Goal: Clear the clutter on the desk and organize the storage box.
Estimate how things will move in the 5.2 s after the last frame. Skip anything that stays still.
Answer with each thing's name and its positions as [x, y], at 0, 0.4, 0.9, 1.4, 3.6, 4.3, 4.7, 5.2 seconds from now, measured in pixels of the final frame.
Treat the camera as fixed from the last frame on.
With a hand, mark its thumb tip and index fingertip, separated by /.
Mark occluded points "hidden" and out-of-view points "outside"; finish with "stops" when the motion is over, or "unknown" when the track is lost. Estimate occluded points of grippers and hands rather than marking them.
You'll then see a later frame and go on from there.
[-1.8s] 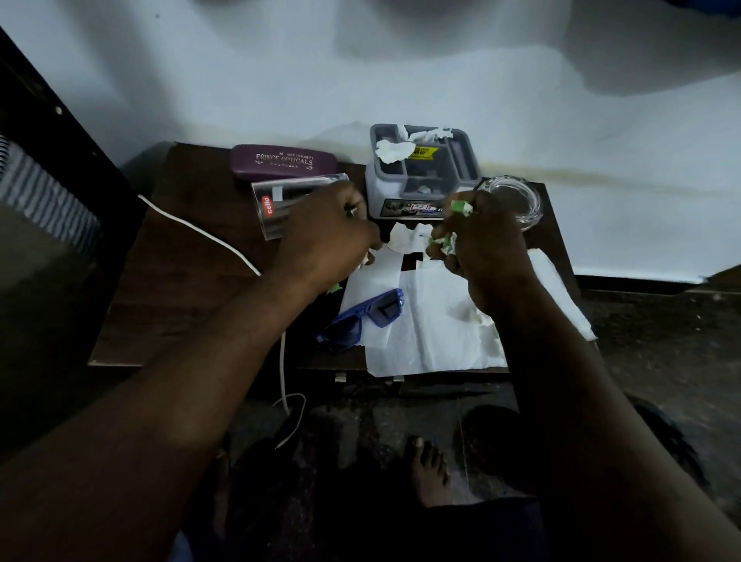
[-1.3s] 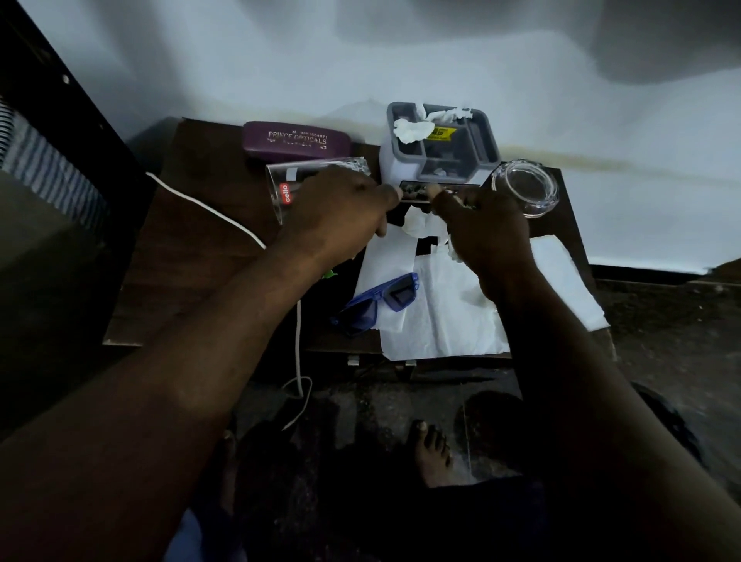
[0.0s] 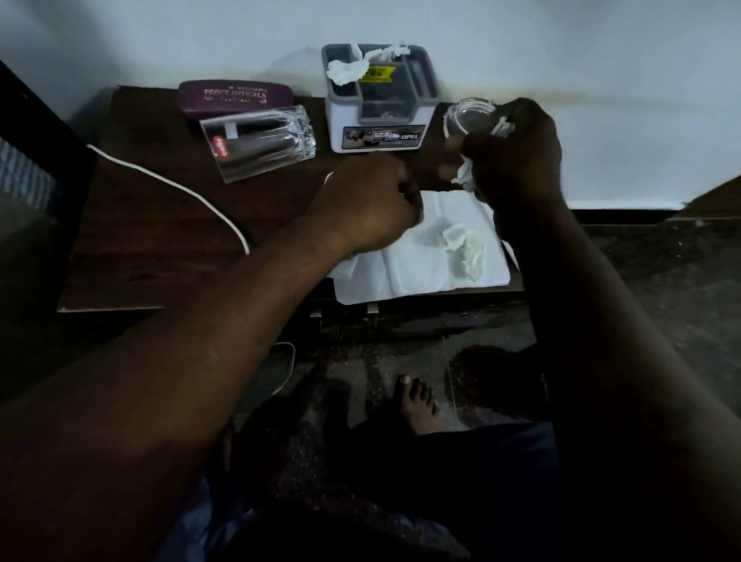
bunch of crumpled tissues and green wrappers: [477, 156] [516, 138] [521, 144] [504, 143] hidden [395, 149] [403, 139] [408, 142]
crumpled off-white tissue: [465, 248] [461, 247] [463, 263] [446, 209] hidden hidden hidden hidden
small crumpled white tissue piece: [346, 71] [346, 71] [346, 71] [346, 71] [346, 71] [328, 60] [344, 79] hidden
left hand: [420, 208]/[417, 205] [454, 250]/[461, 221] [451, 243]/[454, 233] [438, 174]/[432, 173] [432, 123]/[437, 125] [375, 76]/[369, 67] [358, 72]/[351, 71] [368, 36]/[370, 51]
right hand: [459, 146]/[471, 136] [469, 117]/[486, 150] [475, 111]/[477, 140] [467, 124]/[472, 143] [425, 147]/[379, 147] [392, 112]/[395, 112] [374, 75]/[412, 120] [388, 129]/[416, 112]

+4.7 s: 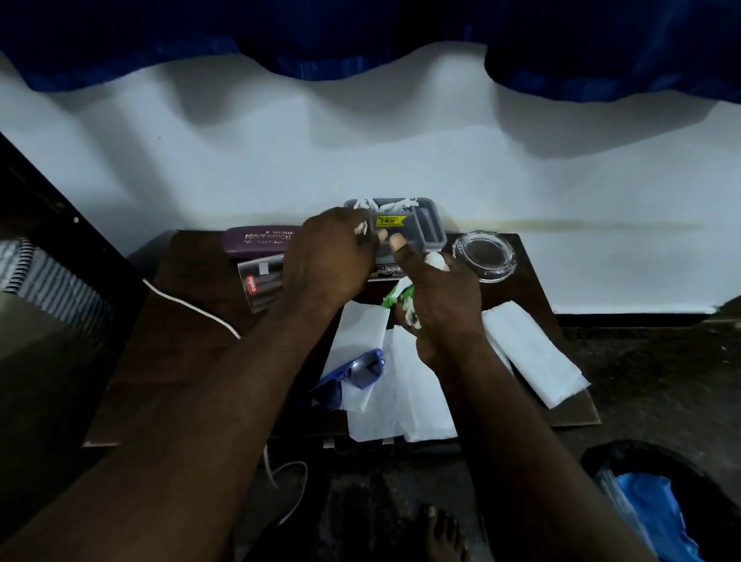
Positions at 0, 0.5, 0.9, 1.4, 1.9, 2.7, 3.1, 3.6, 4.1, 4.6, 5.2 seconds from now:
bunch of crumpled tissues and green wrappers: [411, 292] [417, 289] [415, 287] [423, 284] [422, 289] [434, 272] [465, 264] [459, 268] [429, 264] [425, 273] [487, 251]
gray compartment storage box: [396, 232] [396, 232] [396, 232] [396, 232] [396, 232] [421, 205] [432, 217] [426, 216] [435, 218] [447, 232] [428, 221]
white tissue scraps: hidden hidden hidden hidden hidden [423, 198] [430, 215] [422, 221] hidden hidden [431, 232]
left hand: [372, 229]/[367, 226] [382, 200]/[383, 208] [391, 203]/[377, 200] [398, 175]/[395, 192] [378, 193]/[369, 217] [398, 196]/[381, 217] [376, 208]/[349, 218] [399, 234]/[389, 238] [409, 229]/[401, 238] [421, 253]/[408, 257] [400, 232]/[394, 239]
right hand: [385, 240]/[418, 278] [399, 276]/[422, 267] [395, 273]/[415, 264] [404, 272]/[420, 253] [408, 283]/[408, 252] [416, 263]/[438, 226] [440, 255]/[447, 254] [438, 268]/[445, 264] [405, 271]/[417, 217] [398, 283]/[422, 267] [463, 235]/[477, 243]

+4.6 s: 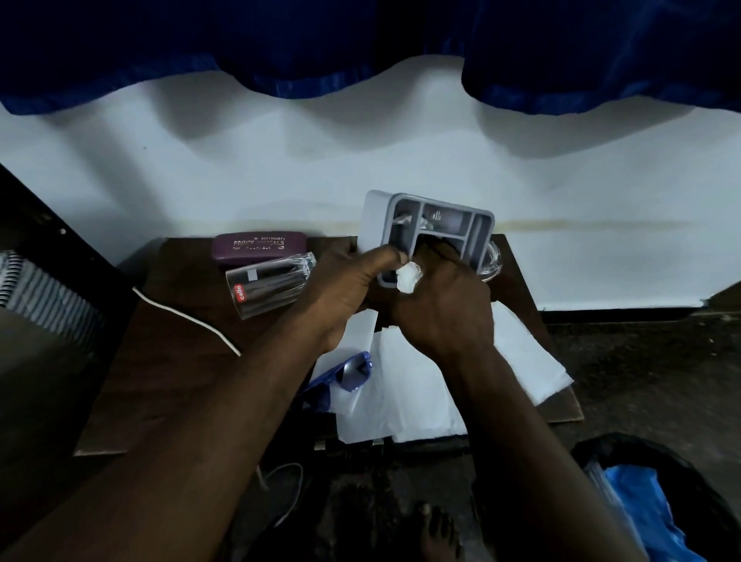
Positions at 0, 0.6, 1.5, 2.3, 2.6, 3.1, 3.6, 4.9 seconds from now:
bunch of crumpled tissues and green wrappers: [409, 277] [467, 255] [441, 272] [389, 293] [388, 299] [427, 269] [449, 290] [465, 293]
gray compartment storage box: [431, 236] [412, 225] [390, 210] [423, 228] [432, 238] [409, 239] [388, 237] [378, 234]
left hand: [403, 258]/[392, 262] [384, 238]/[379, 244] [368, 221]/[359, 230] [392, 243]/[383, 247] [402, 252]/[387, 254] [392, 243]/[387, 262] [365, 230]/[380, 249] [476, 267]/[448, 270]
right hand: [383, 287]/[407, 271] [443, 240]/[457, 248] [430, 236]/[425, 257] [389, 299]/[389, 269] [386, 301]/[393, 273] [409, 264]/[421, 261] [472, 239]/[445, 253] [477, 289]/[451, 297]

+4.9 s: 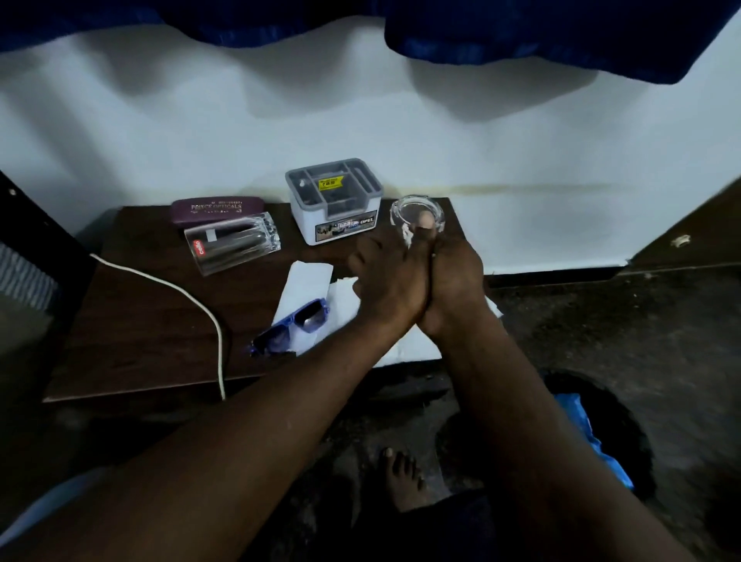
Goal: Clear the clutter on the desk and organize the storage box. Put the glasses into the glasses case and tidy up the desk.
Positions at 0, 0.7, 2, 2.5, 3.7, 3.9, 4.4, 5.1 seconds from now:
bunch of crumpled tissues and green wrappers: [410, 238] [689, 392] [561, 439] [561, 435] [557, 416] stops
left hand: [419, 213]/[398, 223] outside [569, 431]/[567, 412] [574, 423]/[570, 416] [365, 377]/[384, 353] [267, 376]/[268, 368] [224, 323]/[221, 322] [223, 287]/[239, 282]
right hand: [421, 234]/[397, 239] [718, 423]/[698, 399] [590, 478]/[601, 445] [570, 457]/[587, 438] [389, 364]/[394, 358] [289, 353]/[294, 351] [250, 306]/[245, 307] [249, 273]/[252, 277]

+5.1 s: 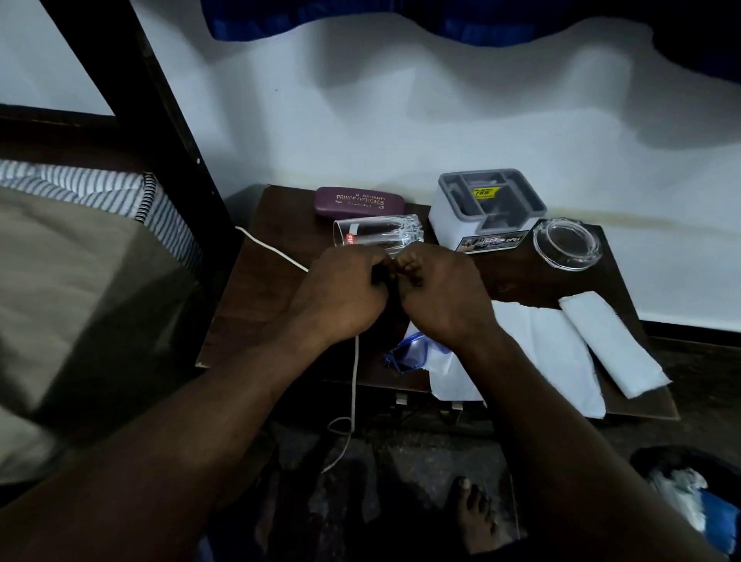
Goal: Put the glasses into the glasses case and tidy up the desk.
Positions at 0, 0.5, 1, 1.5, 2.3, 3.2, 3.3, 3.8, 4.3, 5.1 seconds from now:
maroon glasses case: [360, 203] [361, 203] [361, 200] [349, 194] [412, 238] [437, 233] [436, 236] [429, 236] [423, 236] [418, 244]
left hand: [378, 285]/[390, 283] [318, 224]/[333, 195] [333, 225]/[343, 187] [328, 223]/[323, 180] [379, 228]/[380, 229] [423, 213]/[419, 214] [424, 217]/[421, 215] [417, 214]/[410, 222] [413, 214]/[405, 224] [417, 222]/[407, 232]
right hand: [404, 276]/[402, 280] [393, 272]/[395, 270] [403, 270]/[401, 269] [408, 267]/[403, 262] [425, 235]/[436, 219] [451, 228]/[454, 211] [449, 237]/[454, 216] [451, 227]/[450, 214] [444, 224]/[446, 213] [451, 243]/[447, 216]

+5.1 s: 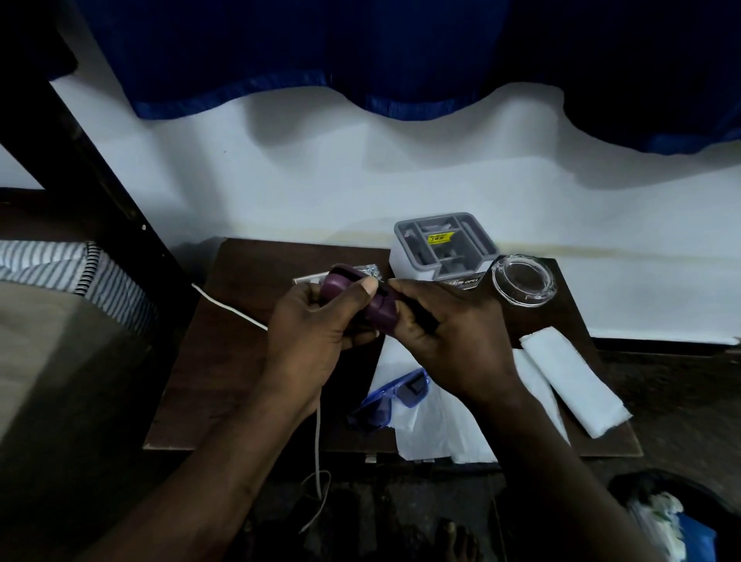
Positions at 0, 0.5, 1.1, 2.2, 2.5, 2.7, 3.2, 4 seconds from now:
maroon glasses case: [373, 301] [387, 291] [391, 296] [366, 281] [359, 279] [353, 276] [353, 281] [364, 275]
blue sunglasses: [390, 400] [390, 400] [390, 400] [390, 400] [390, 400] [390, 400] [390, 398] [393, 318]
left hand: [367, 285]/[361, 291] [371, 295]/[369, 285] [359, 306]/[373, 288] [330, 296]/[345, 273] [320, 290]/[335, 273] [313, 289]/[326, 272] [315, 291]/[328, 278] [324, 285]/[339, 275]
right hand: [402, 303]/[397, 276] [425, 271]/[422, 261] [440, 265]/[427, 279] [434, 267]/[435, 274] [412, 308]/[417, 337] [412, 312]/[423, 337] [400, 413]/[394, 376] [421, 301]/[416, 317]

